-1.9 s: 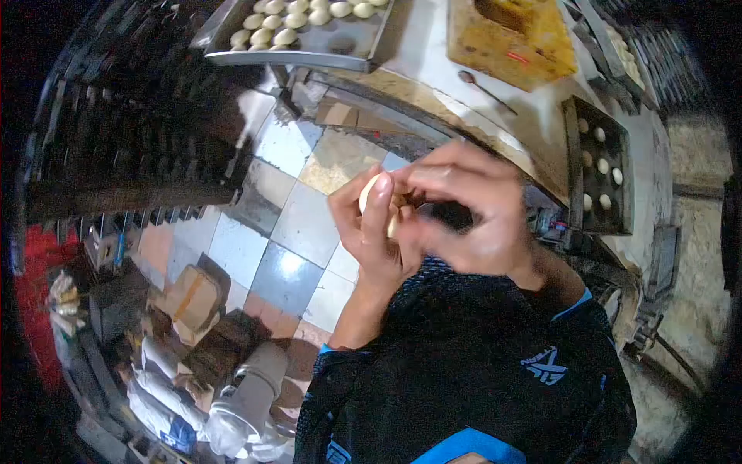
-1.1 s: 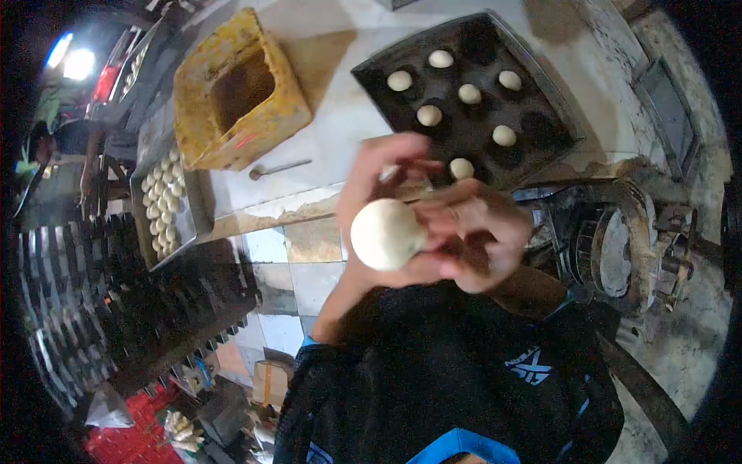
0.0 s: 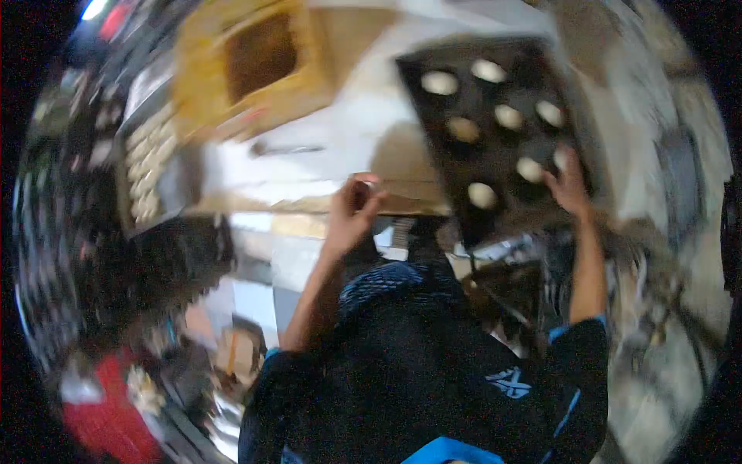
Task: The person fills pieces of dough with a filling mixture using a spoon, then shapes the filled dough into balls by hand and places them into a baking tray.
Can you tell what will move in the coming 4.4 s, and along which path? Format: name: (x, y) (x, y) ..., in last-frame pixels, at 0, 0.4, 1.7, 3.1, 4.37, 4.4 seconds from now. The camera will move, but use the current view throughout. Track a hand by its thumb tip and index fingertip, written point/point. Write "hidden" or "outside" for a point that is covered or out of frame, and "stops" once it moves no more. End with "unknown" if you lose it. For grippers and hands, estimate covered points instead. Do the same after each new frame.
pale dough ball: hidden (151, 190) (231, 293) (171, 185) (160, 164) (158, 165)
metal spoon: (284, 150) (284, 150) (284, 150) hidden (215, 98) (219, 97)
left hand: (383, 194)/(379, 184) (157, 189)/(158, 188) (229, 313)/(231, 275) (155, 189)/(175, 170) (146, 169)/(163, 151) (144, 170)/(161, 151)
right hand: (549, 171)/(562, 145) (502, 189)/(514, 178) (229, 267)/(231, 258) (244, 68)/(246, 66) (201, 97)/(207, 97) (205, 92)/(209, 91)

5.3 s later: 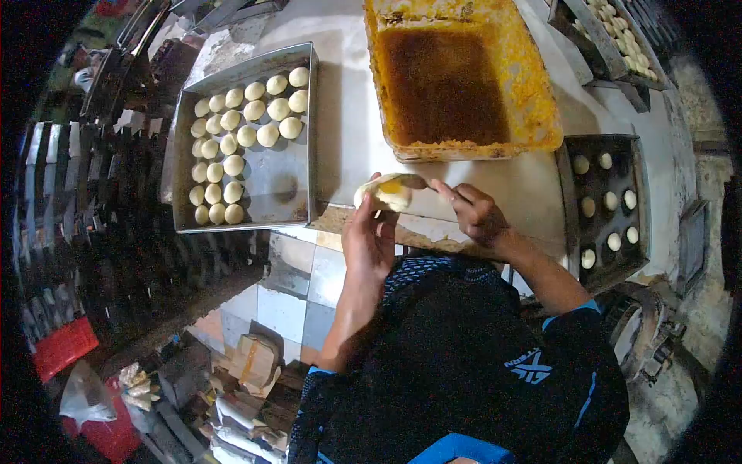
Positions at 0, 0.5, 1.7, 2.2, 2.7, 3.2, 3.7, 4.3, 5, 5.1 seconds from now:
pale dough ball: (385, 193) (339, 279) (468, 384) (665, 277) (614, 222) (622, 156) stops
metal spoon: (424, 184) (446, 192) stops
left hand: (365, 194)/(378, 179) (315, 288)/(327, 257) (493, 384)/(471, 370) (670, 296)/(674, 244) (624, 218)/(616, 217) (605, 224)/(602, 199) (416, 197)/(409, 198) (382, 195)/(371, 192) (420, 156)/(401, 151) (408, 154)/(393, 147)
right hand: (459, 205)/(438, 184) (378, 271)/(370, 264) (476, 396)/(491, 390) (657, 295)/(675, 286) (658, 235)/(663, 220) (618, 159)/(624, 153) (584, 181)/(587, 175) (399, 111)/(397, 104) (629, 191)/(627, 188) (612, 227)/(611, 225)

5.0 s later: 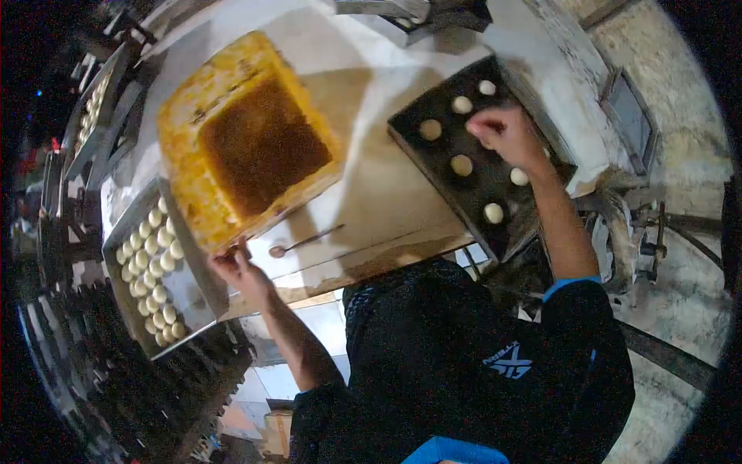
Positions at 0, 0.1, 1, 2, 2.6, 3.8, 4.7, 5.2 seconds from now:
left hand: (238, 242)/(224, 246) (231, 244)/(221, 245) (318, 389)/(319, 390) (453, 370)/(458, 366) (446, 371)/(448, 369) (438, 384)/(439, 383) (429, 385)/(434, 388) (428, 388)/(434, 390)
right hand: (474, 131)/(472, 129) (494, 173)/(493, 171) (430, 307)/(426, 304) (388, 351)/(388, 348) (398, 165)/(399, 172) (395, 126)/(391, 130) (395, 146)/(395, 139) (382, 160)/(380, 150)

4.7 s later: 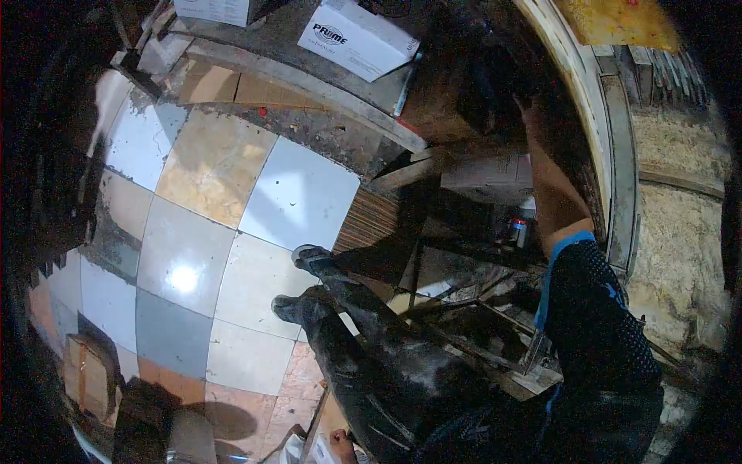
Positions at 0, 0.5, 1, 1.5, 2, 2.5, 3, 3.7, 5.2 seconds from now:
left hand: (342, 428)/(349, 435) (338, 432)/(347, 437) (349, 429)/(353, 428) (349, 440)/(353, 435) outside outside outside outside outside
right hand: (518, 99)/(515, 95) (517, 94)/(519, 85) (396, 44)/(396, 39) (296, 285)/(303, 270) (173, 411)/(170, 399) unknown

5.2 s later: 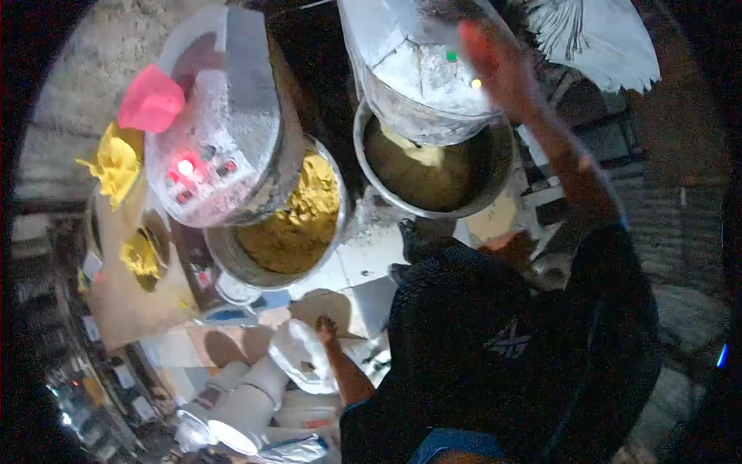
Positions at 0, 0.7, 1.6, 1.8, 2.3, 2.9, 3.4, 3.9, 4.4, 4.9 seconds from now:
orange dough scraper: (472, 41) hidden hidden hidden hidden (479, 170) hidden hidden hidden hidden
left hand: (317, 319)/(320, 314) (390, 373)/(394, 374) (402, 363)/(403, 363) (403, 363)/(404, 363) (401, 364)/(402, 365) (401, 363)/(402, 364) (407, 361)/(408, 362) (404, 346)/(403, 347) stops
right hand: (473, 49)/(465, 36) (435, 199)/(435, 198) (463, 172)/(464, 170) (463, 170)/(464, 167) (463, 169)/(464, 165) (464, 168)/(465, 163) (466, 164)/(468, 158) (472, 157)/(472, 150) (474, 154)/(474, 146) (474, 152)/(473, 143)

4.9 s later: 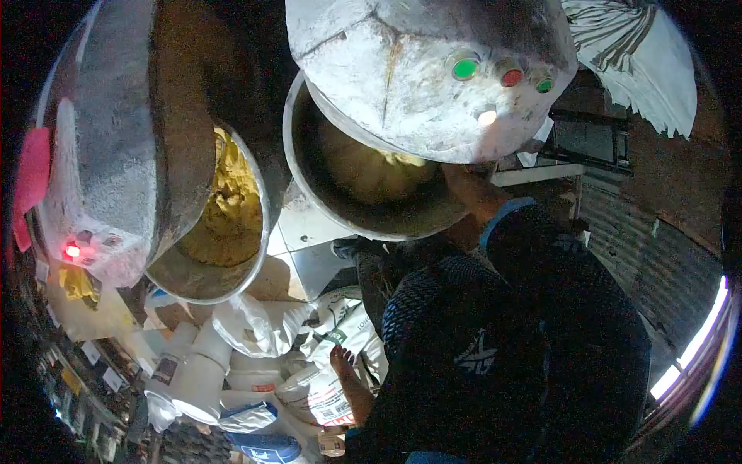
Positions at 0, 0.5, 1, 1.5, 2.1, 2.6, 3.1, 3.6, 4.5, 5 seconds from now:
orange dough scraper: hidden hidden hidden (390, 171) (391, 212) (402, 269) outside (301, 252) hidden hidden
left hand: (337, 346)/(337, 345) (347, 351)/(345, 349) (362, 354)/(363, 352) (329, 361)/(329, 358) (319, 371)/(320, 366) (310, 339)/(311, 334) (307, 318)/(311, 315) (282, 338)/(286, 336) (280, 348)/(280, 341) (276, 342)/(280, 336)
right hand: (446, 157)/(448, 144) (445, 147)/(445, 132) (438, 153)/(431, 137) (408, 178)/(404, 163) (409, 202)/(394, 190) (415, 239)/(396, 230) (531, 4)/outside (48, 181)/(67, 149) unknown

